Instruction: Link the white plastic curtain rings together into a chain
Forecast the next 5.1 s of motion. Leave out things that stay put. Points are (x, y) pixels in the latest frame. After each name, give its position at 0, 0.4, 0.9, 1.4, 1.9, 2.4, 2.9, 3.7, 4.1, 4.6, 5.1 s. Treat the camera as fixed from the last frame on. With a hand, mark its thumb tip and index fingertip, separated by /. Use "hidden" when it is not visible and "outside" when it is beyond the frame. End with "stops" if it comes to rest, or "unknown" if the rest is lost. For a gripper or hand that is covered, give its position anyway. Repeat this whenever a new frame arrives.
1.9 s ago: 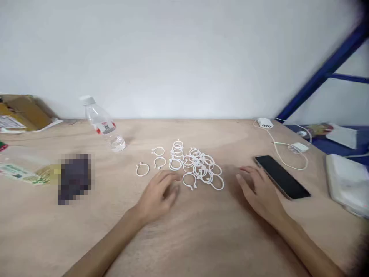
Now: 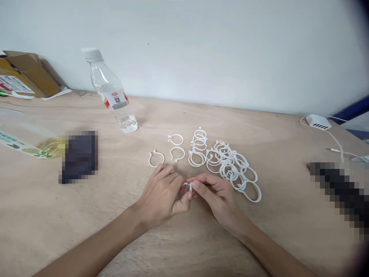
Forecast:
white plastic curtain ring: (186, 189) (178, 184) hidden hidden hidden hidden hidden (177, 211) stops
white plastic curtain ring: (157, 159) (158, 160) (185, 178) (187, 182) (181, 187) (179, 184) (178, 185) (182, 193) stops
white plastic curtain ring: (178, 154) (178, 154) (178, 154) (178, 154) (178, 154) (178, 154) (178, 154) (175, 165) (181, 166) (184, 176) (182, 180)
left hand: (190, 189)/(180, 196) (164, 161)/(155, 161) (184, 188)/(185, 180) (177, 182)/(186, 186) (191, 194)/(179, 188) (184, 183)/(172, 191) (185, 184)/(178, 187) (173, 170)/(178, 171) (179, 175)/(181, 174) (183, 182)/(184, 185) (185, 186)/(187, 173)
right hand: (192, 180)/(186, 185) (187, 196)/(179, 198) (194, 173)/(190, 180) (192, 181)/(183, 178) (191, 182)/(181, 178) (200, 173)/(187, 179) (192, 178)/(189, 189) (193, 176)/(184, 174) (198, 171)/(191, 167) (187, 180)/(184, 169) (192, 174)/(187, 176)

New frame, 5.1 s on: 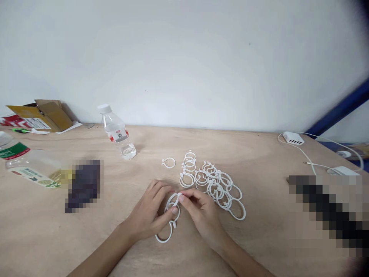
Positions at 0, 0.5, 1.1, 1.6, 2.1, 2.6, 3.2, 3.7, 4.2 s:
white plastic curtain ring: (172, 202) (168, 207) (174, 206) (172, 209) (172, 212) (174, 207) hidden hidden hidden
white plastic curtain ring: (187, 179) (187, 179) (187, 179) (187, 179) (187, 179) (185, 185) (175, 202) (176, 202) (173, 201)
left hand: (175, 207)/(177, 195) (176, 208)/(163, 210) (180, 206)/(168, 211) (176, 208)/(168, 217) (173, 215)/(177, 214) (170, 192)/(177, 193) (180, 207)/(180, 196) (179, 205)/(182, 198) (180, 207)/(175, 197)
right hand: (179, 195)/(176, 197) (181, 194)/(175, 201) (185, 194)/(180, 205) (180, 201)/(177, 212) (182, 196)/(178, 200) (186, 193)/(183, 196) (185, 194)/(180, 188) (182, 194)/(176, 194) (181, 195)/(176, 192)

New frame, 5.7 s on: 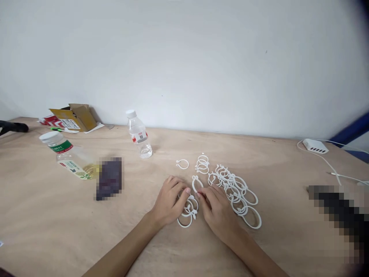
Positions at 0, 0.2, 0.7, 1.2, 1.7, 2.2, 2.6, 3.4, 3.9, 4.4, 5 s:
white plastic curtain ring: (198, 185) (194, 189) (187, 195) (190, 201) (185, 194) hidden hidden hidden hidden hidden hidden
white plastic curtain ring: hidden hidden hidden hidden (214, 180) (191, 191) (192, 200) (189, 201) (206, 246) stops
white plastic curtain ring: hidden hidden hidden hidden hidden (212, 180) (212, 180) (212, 180) (206, 182) (189, 191) (191, 201)
left hand: (188, 188)/(190, 194) (192, 194)/(196, 193) (191, 197)/(191, 199) (195, 201)/(191, 206) (193, 201)/(196, 205) (190, 193)/(193, 186) (193, 199)/(187, 209) (192, 200)/(190, 201) (190, 196)/(195, 194) (193, 195)/(191, 188) (194, 200)/(191, 200)
right hand: (200, 194)/(197, 197) (197, 200)/(195, 205) (201, 197)/(194, 198) (196, 193)/(194, 201) (211, 185)/(214, 191) (197, 192)/(193, 198) (196, 195)/(192, 198) (199, 193)/(194, 197) (208, 190)/(205, 193) (198, 196)/(193, 197) (197, 193)/(191, 197)

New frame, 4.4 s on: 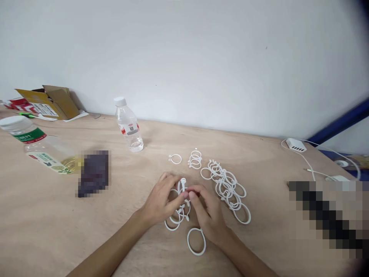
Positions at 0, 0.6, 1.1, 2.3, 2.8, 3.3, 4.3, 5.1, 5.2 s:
white plastic curtain ring: (182, 187) (184, 196) (187, 199) (199, 194) stops
white plastic curtain ring: (207, 172) (207, 172) (207, 172) (186, 183) (186, 191) (187, 188) (180, 193) (183, 187) (183, 187)
left hand: (185, 191)/(184, 184) (186, 196)/(184, 196) (187, 198)/(179, 204) (181, 187)/(182, 191) (190, 199)/(187, 183) (190, 200)/(186, 185) (185, 198)/(189, 187) stops
right hand: (191, 192)/(185, 193) (191, 189)/(184, 193) (189, 190)/(186, 199) (193, 189)/(191, 182) (194, 185)/(187, 184) (194, 183)/(190, 184) (211, 177)/(214, 181) (224, 183)/(226, 188) (226, 181)/(227, 188)

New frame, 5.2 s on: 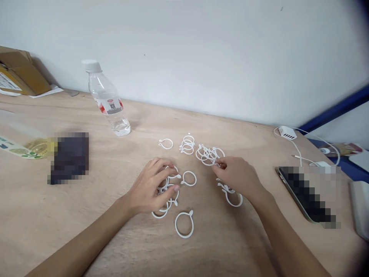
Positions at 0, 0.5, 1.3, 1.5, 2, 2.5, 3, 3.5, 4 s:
white plastic curtain ring: (217, 163) (213, 159) (177, 170) (177, 174) (171, 181) (172, 182) (187, 204) stops
white plastic curtain ring: hidden hidden (217, 167) (217, 167) (217, 167) (216, 168) (198, 167) (174, 173) (172, 181)
left hand: (176, 184)/(180, 174) (175, 182)/(180, 173) (171, 176)/(179, 171) (173, 181)/(181, 172) (176, 181)/(167, 184) (178, 185)/(178, 173) (173, 178)/(176, 170) (171, 174)/(167, 178) (179, 188)/(168, 189)
right hand: (217, 166)/(218, 173) (220, 155)/(211, 151) (186, 168)/(181, 163) (184, 166)/(183, 169) (177, 173)/(174, 174) (209, 171)/(210, 170) (195, 167)/(195, 170) (183, 169)/(177, 172) (176, 175)/(173, 174)

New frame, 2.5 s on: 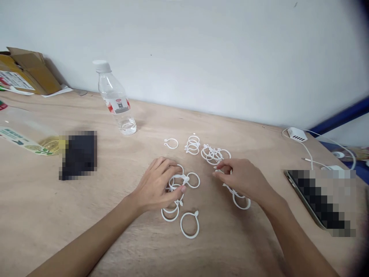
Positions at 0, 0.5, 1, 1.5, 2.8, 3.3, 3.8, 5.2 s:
white plastic curtain ring: (178, 182) (192, 204) stops
white plastic curtain ring: (223, 169) (204, 168) (180, 173) (178, 181) (178, 180) (178, 180) hidden hidden
white plastic curtain ring: hidden hidden (232, 185) (232, 185) (231, 179) (198, 171) (183, 181) (176, 182)
left hand: (184, 185)/(184, 173) (179, 177)/(182, 170) (177, 174)/(173, 178) (185, 188)/(174, 189) (182, 185)/(187, 171) (181, 180)/(185, 167) (183, 183)/(184, 178) (182, 181)/(170, 187)
right hand: (215, 172)/(216, 171) (201, 168)/(201, 170) (189, 169)/(183, 172) (182, 175)/(179, 174) (219, 180)/(219, 178) (205, 179)/(198, 178) (189, 176)/(188, 178) (180, 175)/(178, 182)

